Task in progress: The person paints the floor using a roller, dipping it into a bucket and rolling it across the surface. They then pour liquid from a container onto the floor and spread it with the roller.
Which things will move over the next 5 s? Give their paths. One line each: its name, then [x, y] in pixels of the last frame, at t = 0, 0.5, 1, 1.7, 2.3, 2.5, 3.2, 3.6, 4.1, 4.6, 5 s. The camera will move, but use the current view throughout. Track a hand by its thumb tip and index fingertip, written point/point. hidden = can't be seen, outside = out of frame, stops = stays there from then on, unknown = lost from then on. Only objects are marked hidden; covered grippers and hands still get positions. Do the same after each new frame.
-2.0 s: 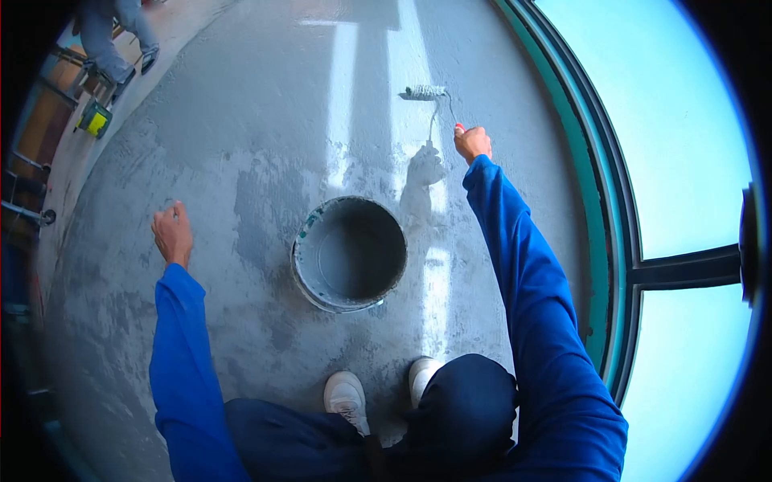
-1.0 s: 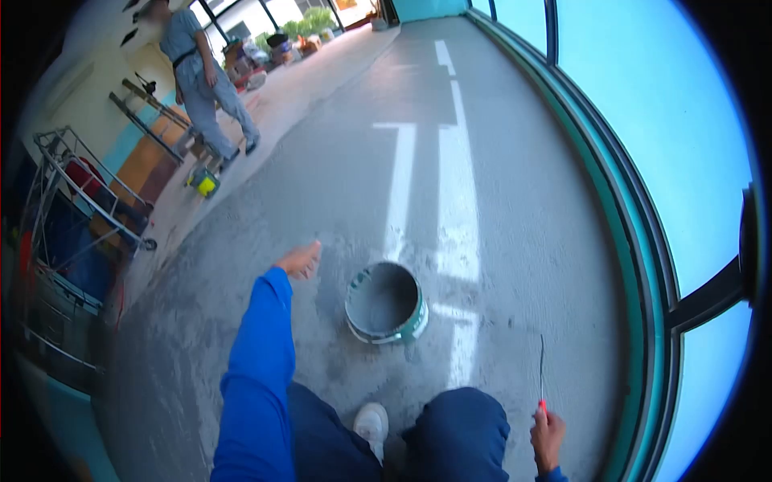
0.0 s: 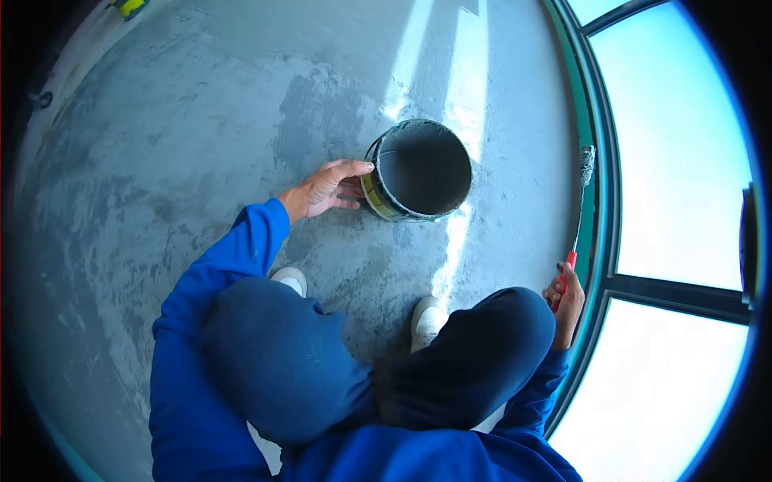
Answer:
green bucket with yellow label: [416, 171] [423, 177] [421, 177] [440, 170] [451, 192] [459, 195] [458, 190] [404, 164] [419, 210] [498, 238] [470, 171]
paint roller with red handle: [580, 219] [608, 279] [633, 234] hidden hidden hidden hidden hidden hidden hidden [643, 307]
left hand: [368, 166]/[369, 172] [369, 175]/[363, 178] [377, 176]/[382, 162] [429, 173]/[403, 151] [467, 187]/[457, 151] [477, 194]/[467, 149] [476, 189]/[463, 146] [411, 156]/[395, 110] [442, 216]/[434, 159] [523, 254]/[527, 200] [488, 169]/[471, 120]
right hand: [571, 263]/[561, 264] [583, 323]/[578, 330] [632, 258]/[620, 250] [641, 293]/[629, 294] [643, 291]/[628, 286] [641, 294]/[627, 289] [644, 297]/[632, 301] [639, 278]/[626, 285] [648, 287]/[634, 291] [642, 318]/[633, 322] [636, 302]/[626, 306]

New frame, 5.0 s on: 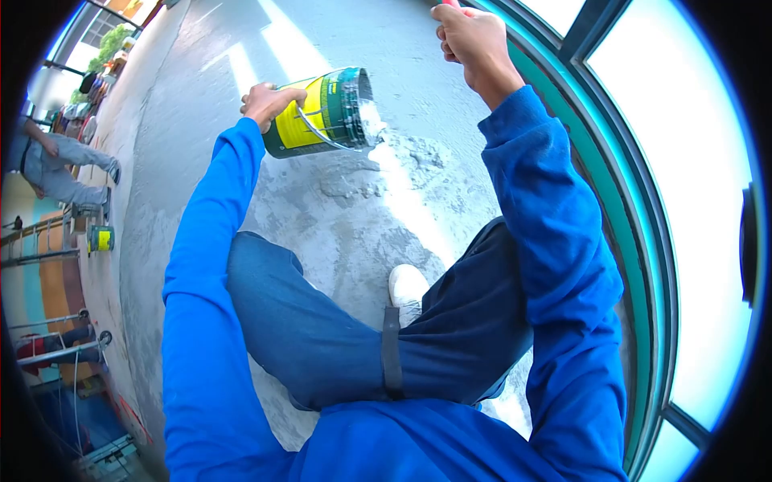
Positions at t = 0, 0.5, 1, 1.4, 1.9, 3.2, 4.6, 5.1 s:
green bucket with yellow label: [318, 113] [214, 172] [227, 170] [264, 106] [184, 124] [213, 211] [153, 220] [155, 226]
paint roller with red handle: [450, 4] outside [355, 4] outside outside [382, 12] [334, 25] [290, 39]
left hand: [293, 101]/[271, 93] [197, 166]/[172, 158] [212, 163]/[188, 137] [250, 97]/[232, 53] [178, 123]/[166, 79] [212, 217]/[193, 188] [162, 232]/[141, 213] [166, 237]/[147, 216]
right hand: [438, 10]/[438, 24] [365, 14]/[371, 24] [341, 18]/[348, 27] [373, 4]/[371, 21] [354, 11]/[360, 20] [378, 29]/[385, 36] [338, 44]/[354, 49] [300, 61]/[320, 55]

